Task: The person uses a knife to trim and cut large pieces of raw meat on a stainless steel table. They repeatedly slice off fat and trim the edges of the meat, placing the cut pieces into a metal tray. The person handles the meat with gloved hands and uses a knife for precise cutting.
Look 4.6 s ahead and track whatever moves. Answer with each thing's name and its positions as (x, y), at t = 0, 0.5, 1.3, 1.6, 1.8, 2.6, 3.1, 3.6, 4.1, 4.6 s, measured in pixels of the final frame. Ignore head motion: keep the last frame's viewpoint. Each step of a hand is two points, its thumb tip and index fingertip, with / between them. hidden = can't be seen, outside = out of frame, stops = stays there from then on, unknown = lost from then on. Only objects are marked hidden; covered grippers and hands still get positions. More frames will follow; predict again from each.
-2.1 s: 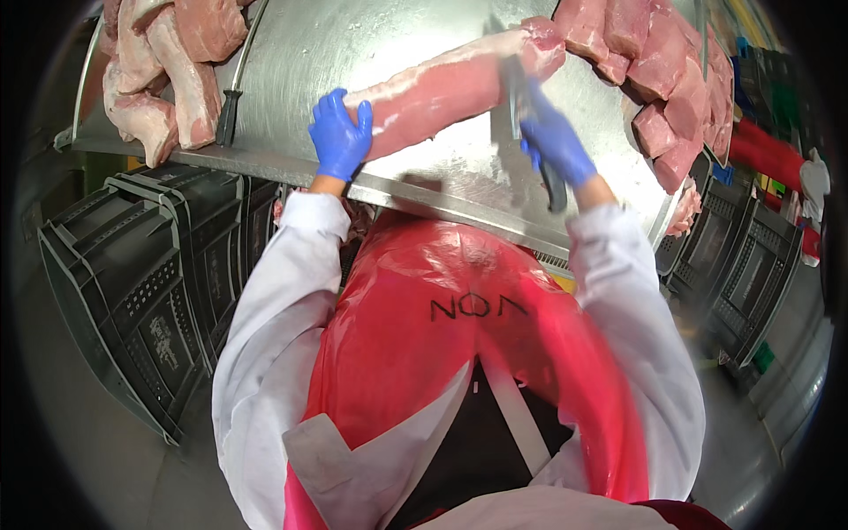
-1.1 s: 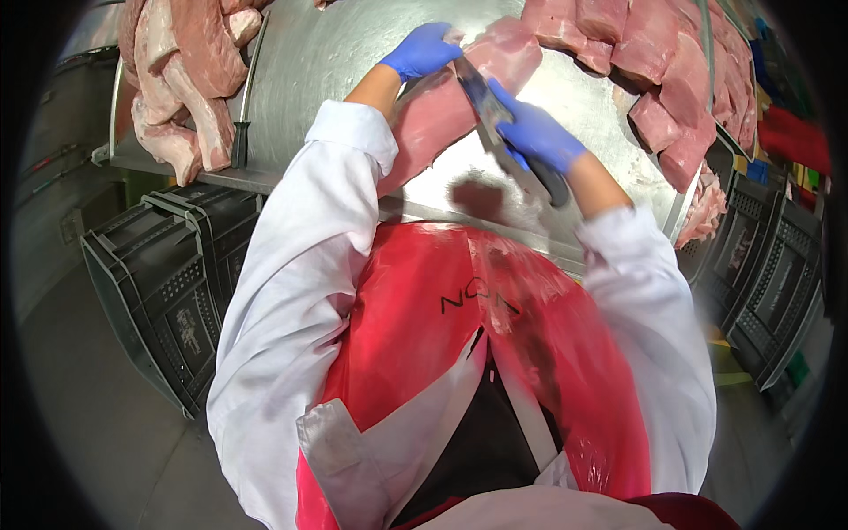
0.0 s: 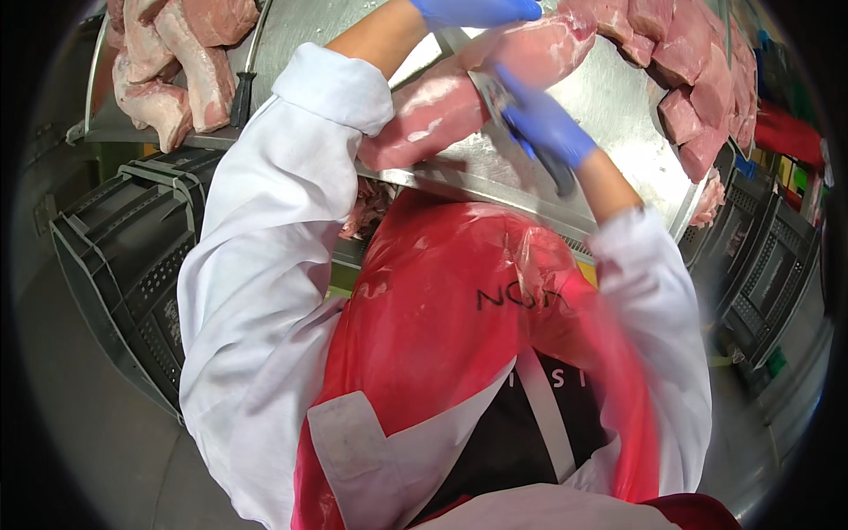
large black-handled knife: (501, 109) (487, 148) (413, 163) (421, 170) (529, 157) (589, 31) (570, 72) (552, 79) (627, 100) (560, 13)
long whole pork loin: (470, 90) (470, 90) (470, 90) (470, 90) (470, 90) (482, 62) (474, 68) (476, 69) (500, 56) (506, 55)
long strip of fatty meat: (484, 40) (433, 47) (537, 120) (693, 323) (780, 216) hidden hidden hidden hidden hidden
left hand: (528, 3)/(524, 1) outside unknown
right hand: (510, 118)/(499, 75) (487, 146)/(475, 100) (410, 165)/(386, 130) (438, 185)/(407, 136) (540, 175)/(533, 122) (583, 41)/(579, 7) (566, 73)/(579, 45) (554, 75)/(562, 43) (623, 114)/(645, 84) (561, 5)/outside

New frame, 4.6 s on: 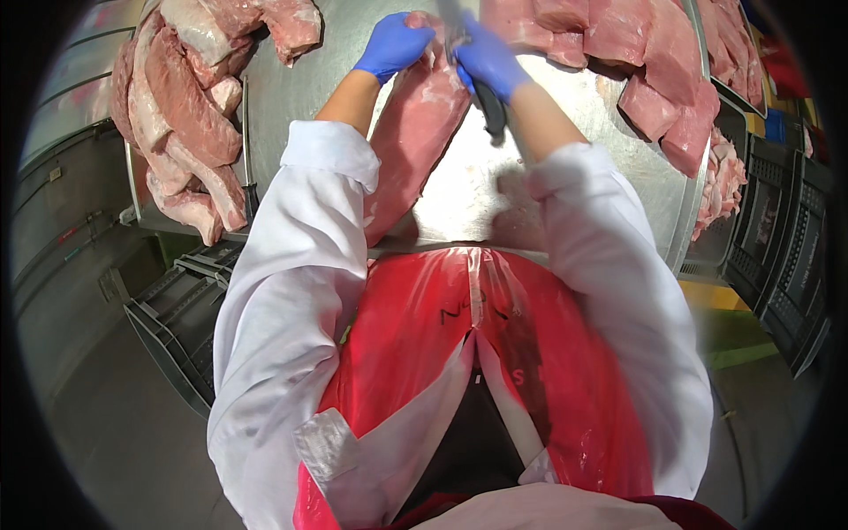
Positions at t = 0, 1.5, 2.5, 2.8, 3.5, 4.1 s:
large black-handled knife: (464, 56) (454, 165) (508, 77) (440, 114) (508, 170) (675, 196)
long whole pork loin: (415, 132) (394, 164) (381, 152) (375, 143) (375, 141) (364, 122)
right hand: (456, 50)/(462, 14) (459, 184)/(454, 134) (503, 95)/(493, 52) (469, 133)/(436, 104) (532, 194)/(505, 154) (655, 222)/(684, 185)

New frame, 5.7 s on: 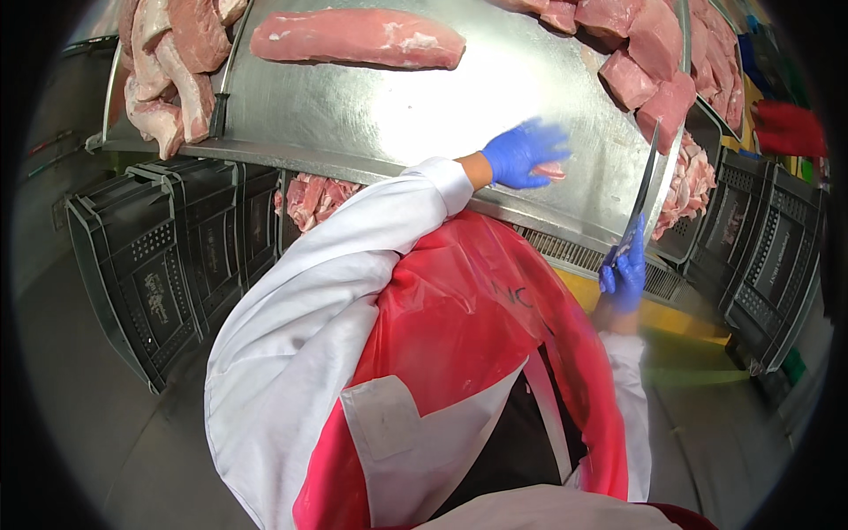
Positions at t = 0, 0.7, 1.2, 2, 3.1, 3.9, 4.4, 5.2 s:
large black-handled knife: (637, 212) (559, 146) (471, 38) (414, 16) (393, 37) (570, 105) (624, 143) (450, 27)
long whole pork loin: (358, 38) (358, 38) (358, 38) (364, 57) (357, 82) (350, 70) (351, 71) (358, 61)
small meat trimming: (547, 170) (466, 152) hidden hidden hidden hidden hidden hidden
left hand: (549, 175)/(565, 149) (452, 155)/(458, 137) (260, 170)/(260, 163) (387, 9)/outside (364, 15)/(319, 10) (442, 68)/(437, 51) (414, 140)/(409, 136) (312, 83)/(320, 48)
right hand: (618, 252)/(635, 215) (558, 179)/(568, 134) (476, 67)/(486, 21) (413, 24)/outside (399, 47)/(404, 16) (564, 139)/(590, 96) (602, 168)/(636, 139) (443, 44)/(455, 30)

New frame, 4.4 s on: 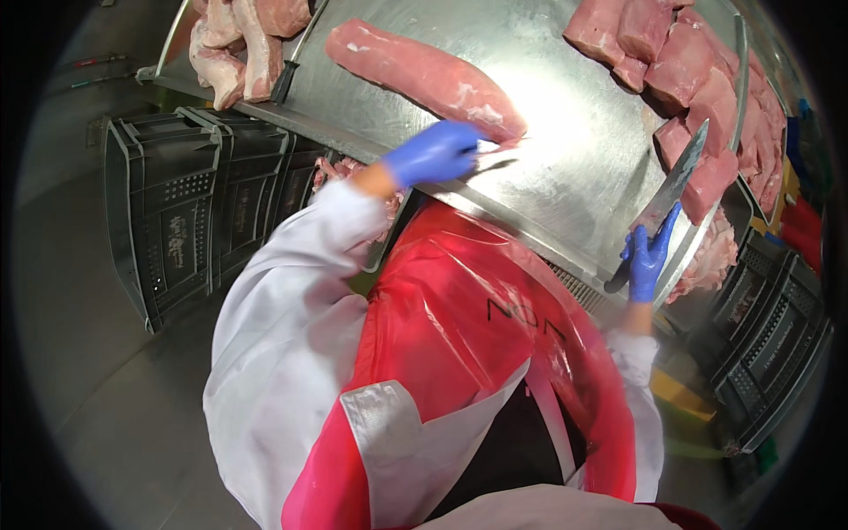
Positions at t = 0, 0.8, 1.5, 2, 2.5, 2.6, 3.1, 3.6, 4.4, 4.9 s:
large black-handled knife: (661, 205) (525, 57) (452, 63) (527, 175) (613, 200) (613, 202) (621, 213) (621, 209) (609, 176) (575, 145)
long whole pork loin: (427, 77) (430, 66) (444, 68) hidden hidden hidden hidden hidden hidden hidden
blocky pork loin half: hidden hidden hidden (374, 88) (688, 11) (689, 29) (646, 13) stops
tapered pork loin half: hidden hidden hidden outside outside outside outside (608, 12) (600, 9) (600, 9)
black-handled honing steel: (299, 44) (299, 44) (299, 44) (299, 44) (299, 44) (299, 44) (299, 44) (299, 44) (304, 43) (458, 79)
left hand: (472, 158)/(467, 153) (382, 76)/(396, 44) (402, 91)/(402, 68) (368, 74)/(380, 56) outside outside (442, 30)/outside (577, 18)/(587, 7) (314, 72)/(293, 59) (448, 140)/(446, 115)
right hand: (636, 224)/(673, 204) (517, 73)/(531, 62) (463, 97)/(471, 89) (525, 203)/(535, 194) (606, 219)/(614, 214) (607, 224)/(615, 219) (616, 234)/(626, 228) (618, 231)/(625, 228) (616, 194)/(621, 185) (593, 207)/(609, 194)

